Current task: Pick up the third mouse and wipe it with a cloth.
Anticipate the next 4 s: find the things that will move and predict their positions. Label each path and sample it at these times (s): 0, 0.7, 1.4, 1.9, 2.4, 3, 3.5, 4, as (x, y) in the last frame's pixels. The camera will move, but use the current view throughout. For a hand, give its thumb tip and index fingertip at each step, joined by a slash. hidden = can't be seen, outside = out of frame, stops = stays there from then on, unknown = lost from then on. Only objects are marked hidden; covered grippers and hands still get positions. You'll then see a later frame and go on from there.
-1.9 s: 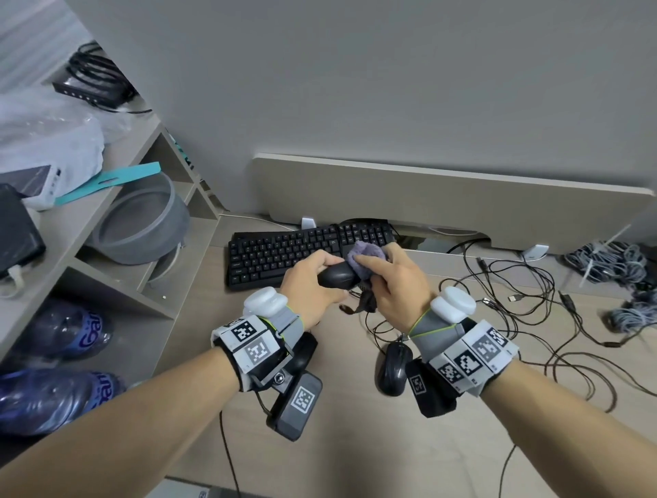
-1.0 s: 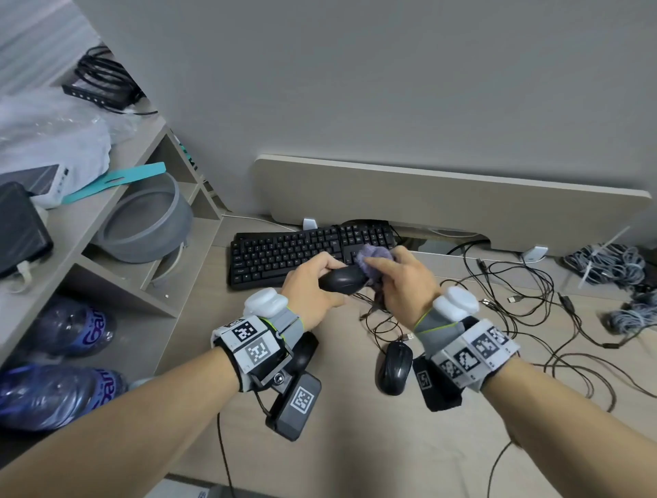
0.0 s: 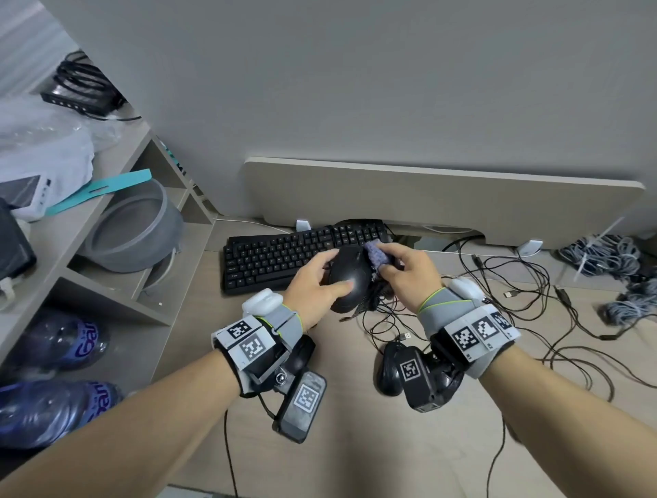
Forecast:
black wired mouse: (349, 277) (349, 255) (352, 249) (343, 249) (337, 254) (348, 281) (344, 290) (348, 276)
purple-grey cloth: (377, 257) (356, 271) (351, 266) (349, 267) (343, 278) (367, 244) (341, 263) (376, 259)
left hand: (356, 284)/(347, 250) (333, 245)/(348, 241) (334, 242)/(344, 235) (333, 251)/(334, 237) (334, 257)/(339, 258) (344, 280)/(347, 260) (354, 282)/(352, 262) (334, 256)/(348, 253)
right hand: (383, 266)/(371, 247) (358, 287)/(361, 278) (354, 286)/(351, 273) (351, 289)/(347, 280) (350, 296)/(344, 289) (379, 260)/(367, 248) (361, 280)/(345, 277) (377, 269)/(378, 264)

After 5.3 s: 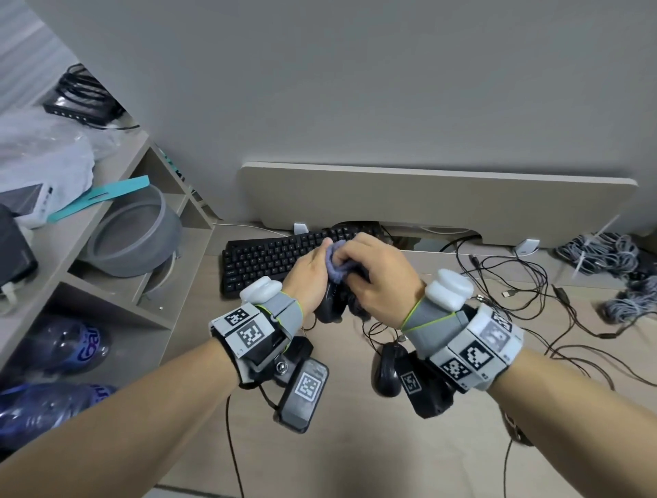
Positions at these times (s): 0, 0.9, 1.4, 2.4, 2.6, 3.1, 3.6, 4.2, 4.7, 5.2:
black wired mouse: (332, 296) (331, 290) (331, 282) (325, 262) (322, 270) (317, 270) (314, 260) (319, 276) (313, 284) (284, 261)
purple-grey cloth: (338, 263) (356, 276) (348, 262) (329, 290) (336, 276) (342, 288) (323, 303) (347, 269) (320, 260) (299, 287)
left hand: (334, 234)/(348, 248) (330, 241)/(345, 269) (322, 232)/(337, 258) (313, 227)/(331, 249) (314, 225)/(327, 242) (306, 224)/(323, 258) (297, 216)/(315, 247) (310, 226)/(322, 264) (310, 229)/(328, 248) (280, 235)/(303, 260)
right hand: (356, 278)/(341, 269) (370, 291)/(357, 283) (362, 276)/(345, 267) (349, 302)/(330, 296) (352, 291)/(333, 284) (359, 295)/(341, 291) (337, 312)/(325, 308) (359, 278)/(348, 270) (328, 274)/(325, 266) (301, 302)/(306, 291)

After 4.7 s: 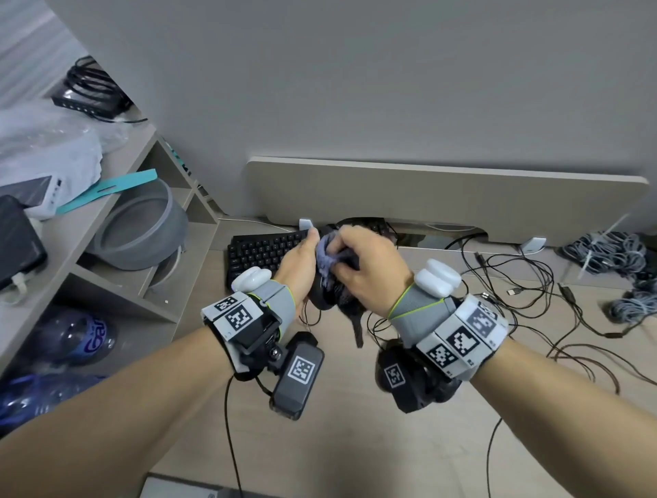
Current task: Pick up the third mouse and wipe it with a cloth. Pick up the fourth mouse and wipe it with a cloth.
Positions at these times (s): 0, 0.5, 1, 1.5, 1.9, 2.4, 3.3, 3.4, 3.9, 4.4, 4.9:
black wired mouse: (322, 277) (290, 254) (317, 297) (368, 348) (374, 357) (361, 359) stops
black wired mouse: (383, 370) (383, 370) (383, 370) (383, 370) (383, 370) (397, 358) (378, 286) (380, 279) (376, 267) (371, 253) (383, 242)
purple-grey cloth: (327, 255) (306, 281) (371, 292) (430, 329) (424, 346) (431, 341) (391, 268) (392, 261) (389, 261) (396, 244) (405, 248)
left hand: (318, 223)/(335, 243) (288, 229)/(310, 254) (336, 256)/(333, 283) (368, 357)/(335, 343) (369, 361)/(340, 344) (406, 380)/(379, 357) (400, 304)/(382, 273) (398, 296)/(382, 266) (394, 280)/(389, 255) (395, 268)/(381, 243) (383, 242)/(389, 234)
right hand: (336, 268)/(333, 260) (308, 297)/(313, 285) (366, 302)/(376, 292) (444, 344)/(436, 332) (435, 359)/(424, 343) (439, 356)/(429, 337) (400, 286)/(387, 277) (402, 274)/(390, 265) (398, 275)/(383, 279) (412, 260)/(397, 251) (417, 269)/(408, 258)

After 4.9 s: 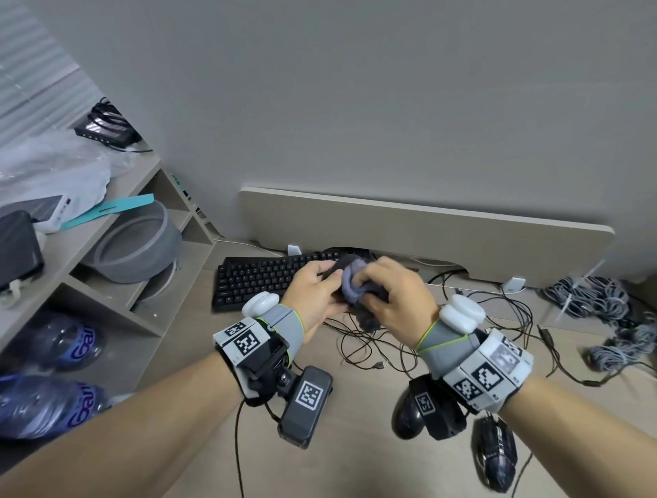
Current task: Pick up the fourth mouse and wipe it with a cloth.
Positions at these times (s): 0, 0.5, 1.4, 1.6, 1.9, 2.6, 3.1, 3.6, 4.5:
black wired mouse: (340, 273) (342, 283) (340, 279) (340, 281) (339, 284) (339, 289) (331, 289) stops
purple-grey cloth: (355, 280) (366, 276) (366, 259) (365, 260) (365, 262) (360, 266) (347, 273) (351, 277) (339, 272)
left hand: (340, 274)/(346, 267) (348, 283)/(343, 270) (347, 292)/(342, 266) (347, 298)/(331, 254) (344, 302)/(339, 266) (342, 306)/(338, 269) (342, 305)/(336, 273) (347, 303)/(337, 269) (335, 274)/(344, 273)
right hand: (365, 301)/(357, 290) (375, 289)/(367, 275) (375, 273)/(362, 263) (378, 267)/(359, 262) (370, 266)/(356, 268) (363, 273)/(355, 269) (350, 278)/(344, 276) (360, 285)/(348, 281) (355, 291)/(336, 284)

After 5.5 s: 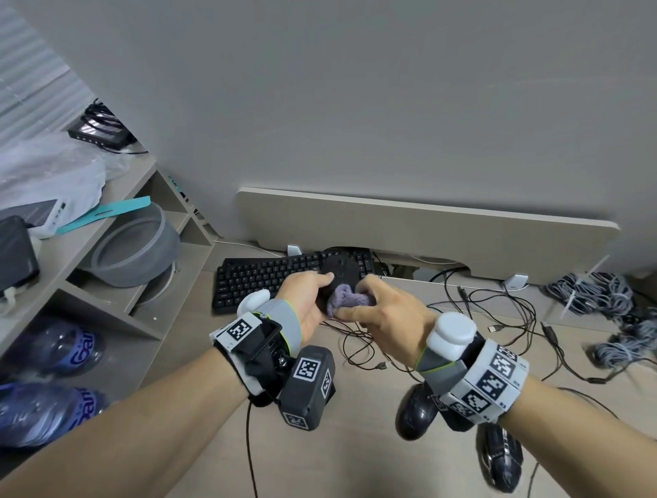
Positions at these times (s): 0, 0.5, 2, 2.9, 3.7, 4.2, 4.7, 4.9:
black wired mouse: (340, 273) (338, 293) (347, 296) (346, 298) (351, 271) (345, 279) (339, 286) (333, 304)
purple-grey cloth: (346, 300) (358, 279) (373, 266) (360, 276) (376, 291) (366, 260) (370, 270) (340, 276)
left hand: (331, 281)/(336, 279) (332, 265)/(350, 271) (338, 275)/(350, 270) (353, 295)/(353, 274) (372, 283)/(356, 263) (364, 299)/(348, 255) (335, 253)/(353, 275) (337, 253)/(354, 277)
right hand: (352, 321)/(335, 315) (362, 294)/(359, 281) (380, 279)/(372, 268) (371, 294)/(348, 288) (378, 293)/(377, 287) (377, 274)/(355, 262) (381, 275)/(373, 263) (356, 297)/(341, 284)

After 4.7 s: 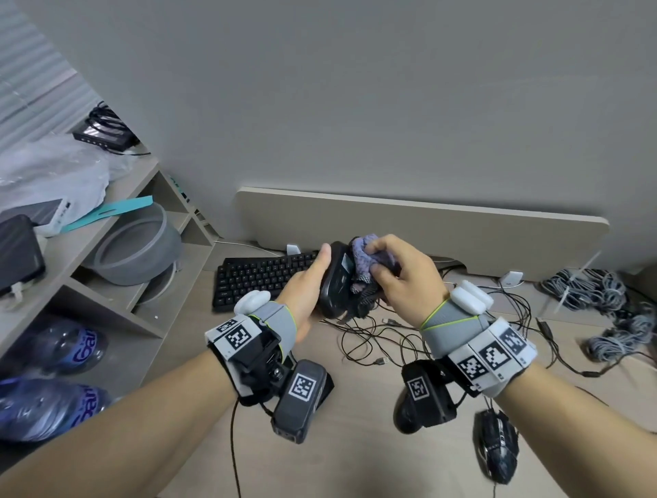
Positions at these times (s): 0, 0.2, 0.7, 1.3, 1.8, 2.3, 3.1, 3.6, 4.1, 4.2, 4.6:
black wired mouse: (336, 279) (329, 296) (336, 287) (334, 280) (327, 262) (325, 261) (327, 271) (326, 279) (327, 271) stops
purple-grey cloth: (364, 262) (335, 267) (354, 287) (361, 260) (329, 274) (325, 283) (348, 262) (347, 259) (354, 251) (334, 271) (350, 278)
left hand: (331, 247)/(349, 269) (333, 247)/(350, 269) (336, 252)/(352, 275) (329, 243)/(351, 263) (313, 241)/(336, 263) (314, 242)/(334, 274) (322, 237)/(337, 261) (332, 245)/(343, 263) (321, 239)/(340, 254) (313, 237)/(337, 253) (314, 243)/(335, 260)
right hand: (375, 267)/(367, 256) (351, 287)/(337, 275) (373, 299)/(356, 295) (371, 252)/(371, 243) (333, 307)/(331, 290) (336, 308)/(331, 296) (354, 272)/(349, 261) (345, 272)/(336, 249) (353, 263)/(343, 240) (338, 287)/(324, 262) (346, 289)/(342, 264)

